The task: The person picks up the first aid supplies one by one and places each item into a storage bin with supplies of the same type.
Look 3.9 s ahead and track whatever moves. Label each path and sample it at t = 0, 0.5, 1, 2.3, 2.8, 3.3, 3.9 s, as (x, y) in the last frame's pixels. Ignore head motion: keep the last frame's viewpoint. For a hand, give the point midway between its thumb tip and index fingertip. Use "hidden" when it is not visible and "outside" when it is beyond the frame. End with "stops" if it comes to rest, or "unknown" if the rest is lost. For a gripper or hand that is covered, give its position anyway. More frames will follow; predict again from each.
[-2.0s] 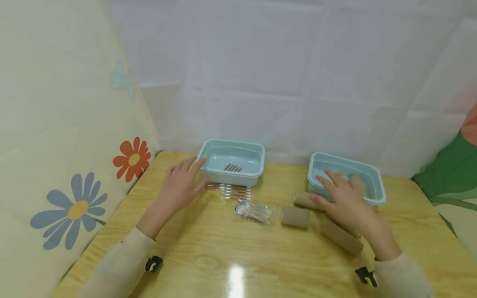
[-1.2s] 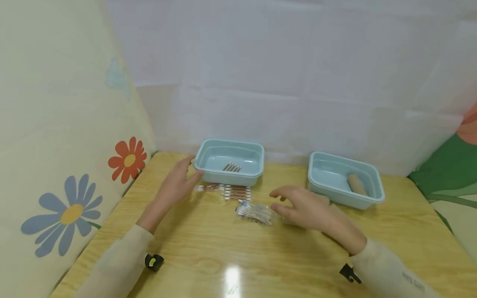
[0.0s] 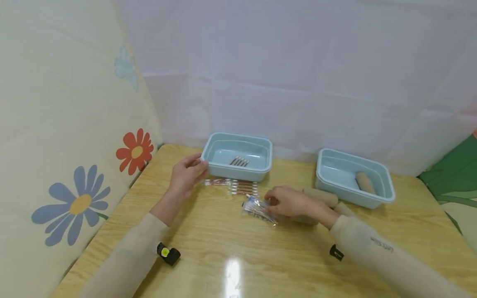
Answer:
clear bag of cotton swabs: (259, 210) (259, 210) (260, 211) (265, 164) (261, 156) (255, 142) (253, 139)
right hand: (249, 204) (248, 205) (248, 204) (257, 166) (254, 157) (248, 146) (245, 143)

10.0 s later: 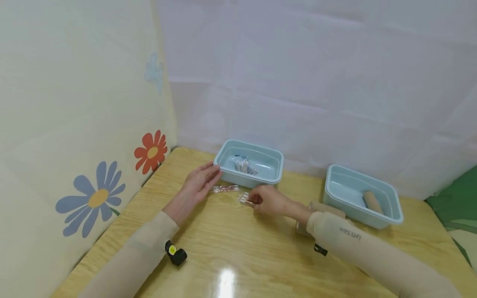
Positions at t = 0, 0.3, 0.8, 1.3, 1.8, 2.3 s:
wide pack of brown iodine swabs: (250, 200) (249, 200) (252, 202) (254, 202) (261, 199) (262, 184)
right hand: (238, 204) (239, 206) (243, 203) (245, 200) (252, 192) (255, 180)

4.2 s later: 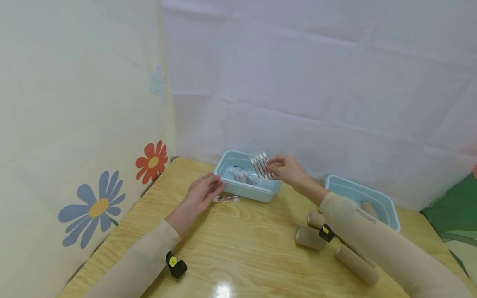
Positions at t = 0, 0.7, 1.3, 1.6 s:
wide pack of brown iodine swabs: (262, 166) (257, 172) (250, 174) (248, 176)
right hand: (252, 164) (246, 170) (239, 172) (239, 173)

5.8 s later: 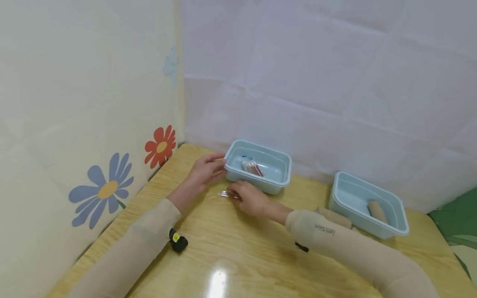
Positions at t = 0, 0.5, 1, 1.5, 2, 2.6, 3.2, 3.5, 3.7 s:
narrow pack of brown iodine swabs: (229, 195) (232, 196) (234, 194) (238, 192) (242, 195) (243, 195) (247, 185) (252, 175) (256, 171)
right hand: (215, 194) (218, 195) (219, 194) (222, 194) (227, 194) (229, 194) (232, 184) (236, 176) (240, 170)

